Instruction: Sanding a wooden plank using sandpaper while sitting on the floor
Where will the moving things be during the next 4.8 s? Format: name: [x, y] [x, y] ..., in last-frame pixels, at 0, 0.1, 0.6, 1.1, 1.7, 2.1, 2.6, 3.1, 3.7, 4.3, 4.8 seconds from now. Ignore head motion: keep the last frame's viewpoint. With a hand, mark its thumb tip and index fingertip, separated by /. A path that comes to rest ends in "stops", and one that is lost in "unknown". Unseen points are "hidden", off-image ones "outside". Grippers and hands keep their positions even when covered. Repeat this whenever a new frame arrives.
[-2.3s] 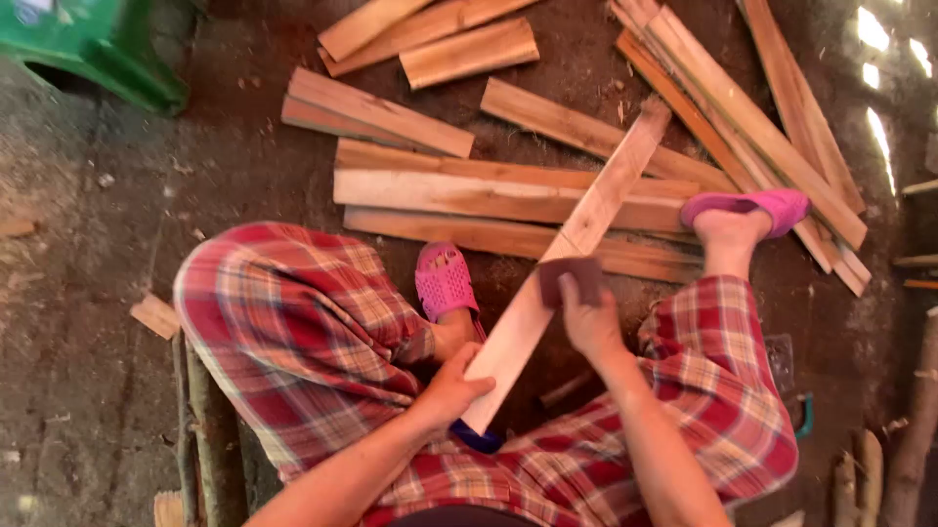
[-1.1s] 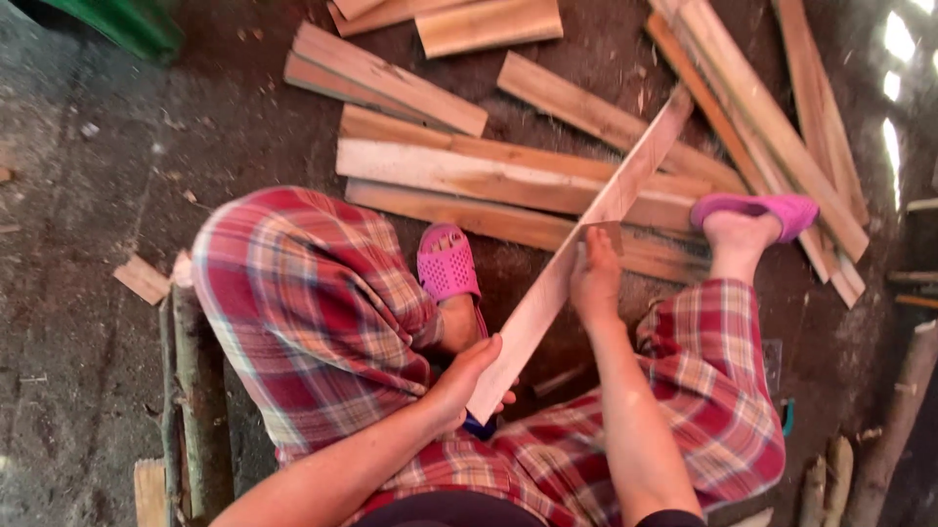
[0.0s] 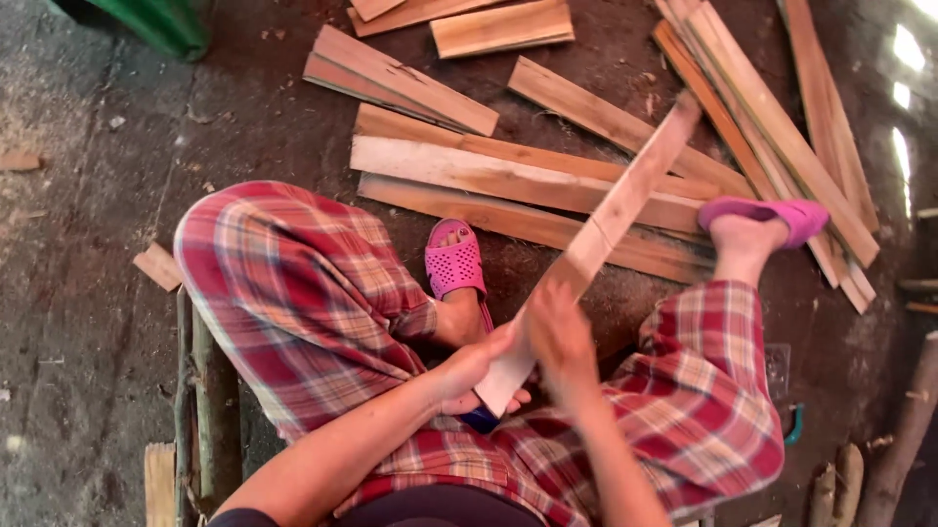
long pale wooden plank: [589, 249] [594, 247] [591, 235] [599, 230] [605, 219] [602, 224] [599, 219] [595, 224] [575, 224] [583, 244] [570, 236]
dark red sandpaper sheet: [557, 293] [597, 265] [545, 299] [561, 270] [586, 253] [642, 200] [661, 179] [580, 249] [658, 162] [541, 301] [505, 320]
left hand: [511, 325]/[524, 333] [513, 336]/[518, 327] [482, 369]/[507, 322] [462, 363]/[492, 319] [453, 361]/[484, 316] [467, 358]/[492, 320] [469, 342]/[487, 312] [466, 346]/[490, 318] [448, 358]/[471, 325] [491, 361]/[492, 353] [458, 308]/[458, 333]
right hand: [536, 328]/[556, 283] [576, 277]/[584, 251] [536, 287]/[528, 280] [542, 291]/[537, 276] [604, 233]/[580, 228] [627, 177]/[616, 195] [640, 186]/[640, 158] [550, 256]/[580, 227] [648, 162]/[666, 144] [505, 318]/[541, 282] [536, 312]/[524, 295]

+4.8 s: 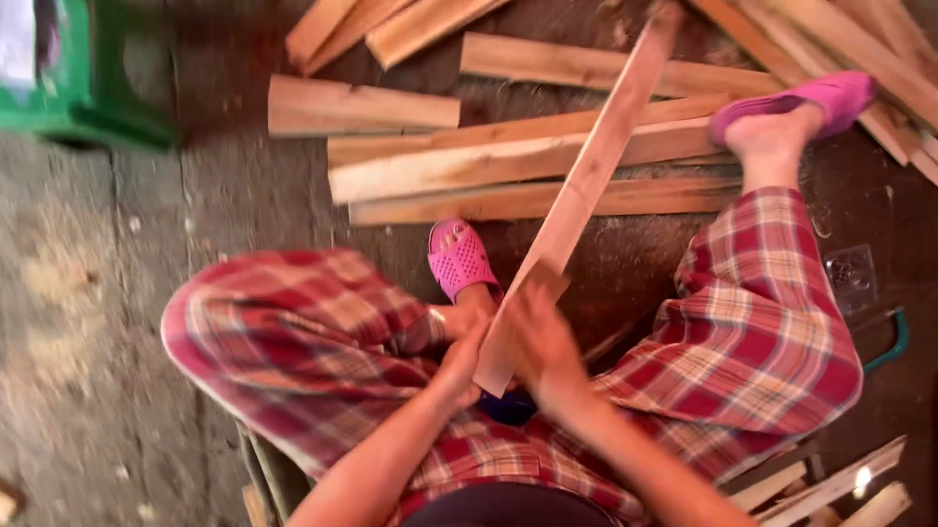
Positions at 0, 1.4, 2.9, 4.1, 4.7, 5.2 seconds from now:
long pale wooden plank: [576, 205] [539, 241] [576, 195] [548, 226] [539, 84] [508, 209]
dark red sandpaper sheet: [525, 315] [624, 271] [590, 310] [650, 278] [647, 279] [640, 173]
left hand: [484, 314]/[497, 334] [507, 419]/[500, 254] [563, 257]/[580, 204] [597, 226]/[566, 183] [518, 141]/[561, 44] [503, 239]/[506, 182]
right hand: [549, 301]/[541, 282] [593, 270]/[593, 268] [582, 297]/[585, 303] [620, 271]/[589, 276] [638, 270]/[608, 288] [619, 176]/[618, 170]

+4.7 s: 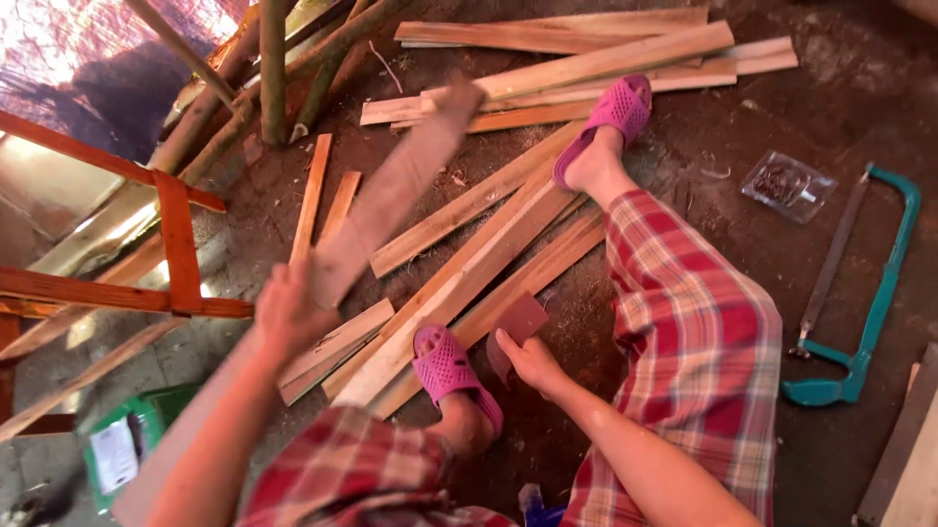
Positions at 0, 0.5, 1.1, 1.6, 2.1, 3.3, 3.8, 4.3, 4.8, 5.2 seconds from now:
long pale wooden plank: [322, 278] [408, 343] [390, 354] [401, 355] [392, 367] [443, 418] [470, 427] [461, 410] [464, 422] [464, 425]
dark red sandpaper sheet: [516, 328] [430, 275] [429, 287] [439, 266] [477, 261] [553, 321] [483, 328] [470, 302] [466, 352] [457, 421]
left hand: [338, 315]/[317, 252] [418, 367]/[395, 327] [409, 368]/[376, 336] [417, 366]/[390, 336] [410, 370]/[386, 339] [443, 431]/[443, 412] [445, 470]/[480, 475] [455, 460]/[474, 457] [460, 476]/[476, 464] [458, 477]/[473, 467]
right hand: [494, 329]/[502, 353] [418, 286]/[420, 282] [438, 286]/[426, 278] [430, 272]/[430, 271] [501, 140]/[506, 147] [531, 330]/[529, 348] [473, 330]/[476, 330] [459, 314]/[453, 306] [457, 366]/[452, 363] [448, 424]/[437, 404]

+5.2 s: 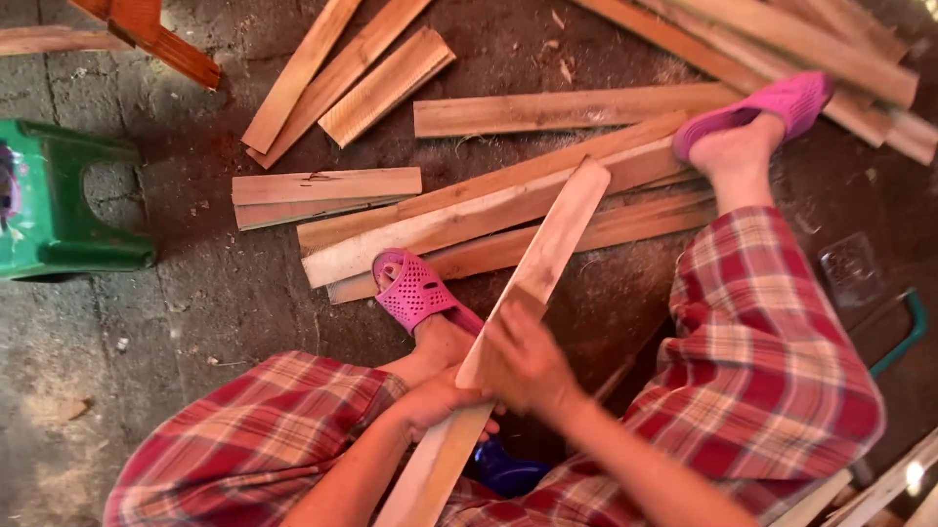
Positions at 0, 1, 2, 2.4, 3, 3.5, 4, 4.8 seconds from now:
long pale wooden plank: [501, 337] [504, 332] [511, 335] [512, 337] [520, 321] [518, 320] [506, 335] [505, 333]
dark red sandpaper sheet: [509, 337] [531, 272] [532, 289] [518, 300] [562, 189] [564, 194] [508, 267] [522, 289]
left hand: [486, 391]/[495, 379] [492, 393]/[499, 380] [497, 406]/[499, 361] [496, 401]/[497, 360] [500, 396]/[503, 353] [499, 398]/[500, 358] [490, 400]/[493, 360] [489, 400]/[492, 368]
right hand: [494, 335]/[491, 310] [516, 293]/[504, 272] [529, 290]/[512, 270] [506, 310]/[495, 290] [543, 215]/[528, 204] [538, 215]/[527, 209] [507, 270]/[497, 261] [513, 285]/[507, 279]

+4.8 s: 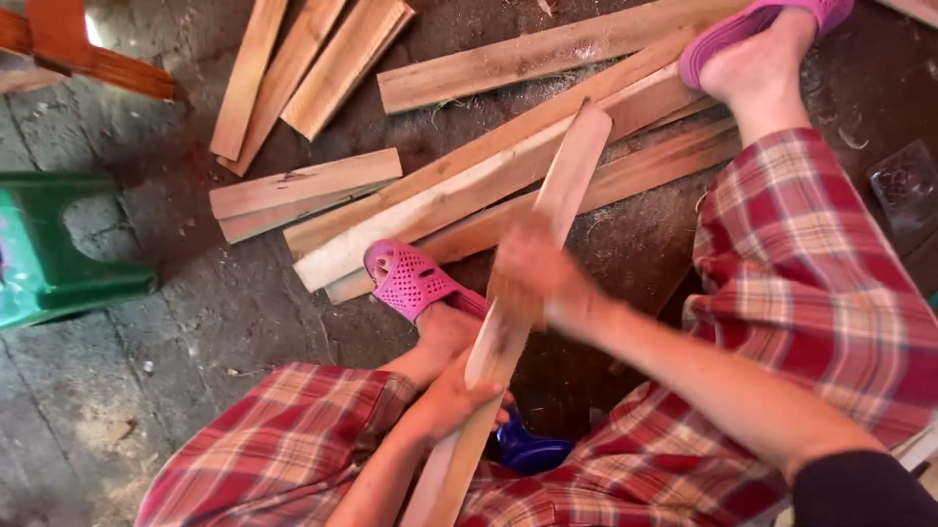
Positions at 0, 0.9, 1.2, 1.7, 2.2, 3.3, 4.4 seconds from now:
long pale wooden plank: [510, 315] [503, 311] [501, 312] [504, 306] [506, 304] [444, 324] [477, 337]
dark red sandpaper sheet: [522, 271] [540, 202] [516, 265] [540, 197] [564, 161] [605, 249] [521, 303]
left hand: [499, 388]/[499, 352] [493, 385]/[492, 346] [490, 385]/[490, 351] [492, 381]/[491, 345] [495, 381]/[495, 350] [486, 315]/[487, 259] outside
right hand: [511, 267]/[505, 261] [529, 197]/[527, 194] [503, 271]/[495, 242] [521, 209]/[510, 198] [543, 184]/[527, 169] [664, 228]/[606, 208] [548, 289]/[515, 279]

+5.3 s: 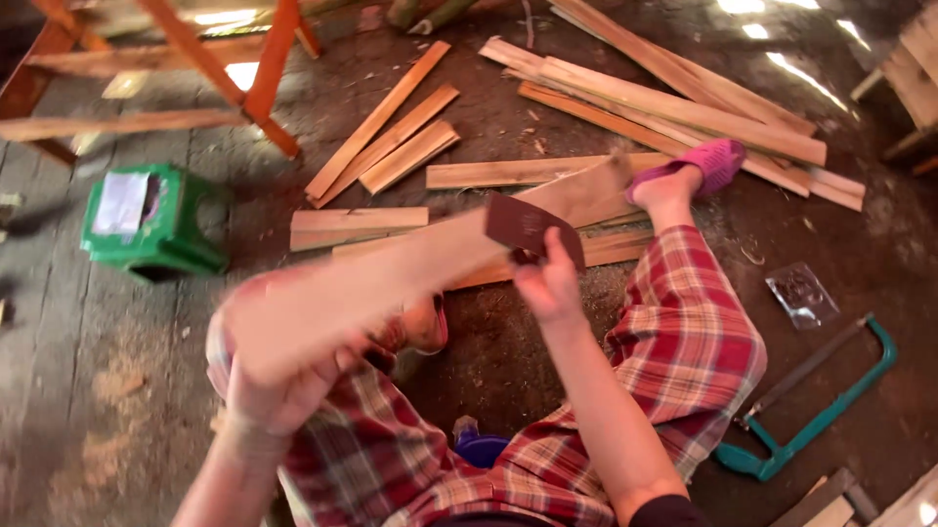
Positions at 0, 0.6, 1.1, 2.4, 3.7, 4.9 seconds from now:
long pale wooden plank: [447, 252] [424, 122] [531, 55] [511, 64] [560, 82] [578, 88]
dark red sandpaper sheet: [531, 231] [487, 250] [613, 208] [606, 177] [574, 158] [605, 169]
left hand: [303, 291]/[344, 287] [450, 110]/[434, 112] outside outside outside outside
right hand: [555, 223]/[538, 223] [511, 233]/[499, 231] [579, 202]/[569, 201] [578, 173]/[574, 166] [542, 170]/[601, 104] [567, 172]/[632, 131]

